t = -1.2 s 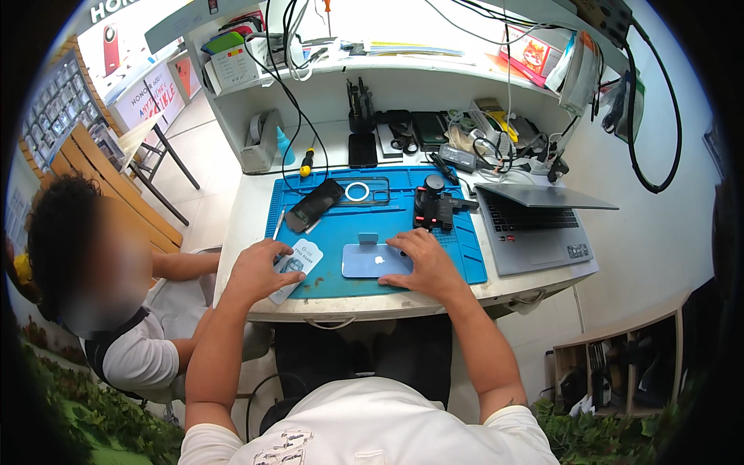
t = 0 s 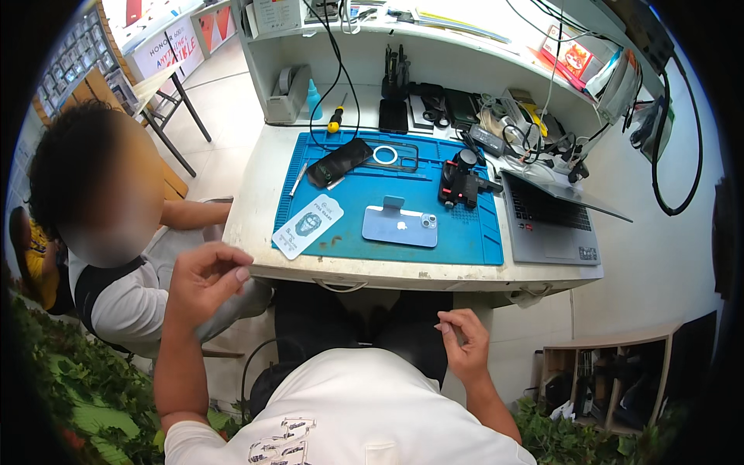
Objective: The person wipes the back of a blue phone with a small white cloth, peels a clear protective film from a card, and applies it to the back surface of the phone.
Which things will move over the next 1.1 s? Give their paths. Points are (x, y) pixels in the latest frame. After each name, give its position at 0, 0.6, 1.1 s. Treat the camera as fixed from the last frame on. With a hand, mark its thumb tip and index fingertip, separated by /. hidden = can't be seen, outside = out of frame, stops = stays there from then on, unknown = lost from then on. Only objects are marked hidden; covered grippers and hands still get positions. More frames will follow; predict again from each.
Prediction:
left hand: (242, 269)/(245, 260) (283, 171)/(292, 144) (369, 171)/(373, 168)
right hand: (447, 322)/(442, 313) (473, 285)/(469, 264) (420, 280)/(405, 265)

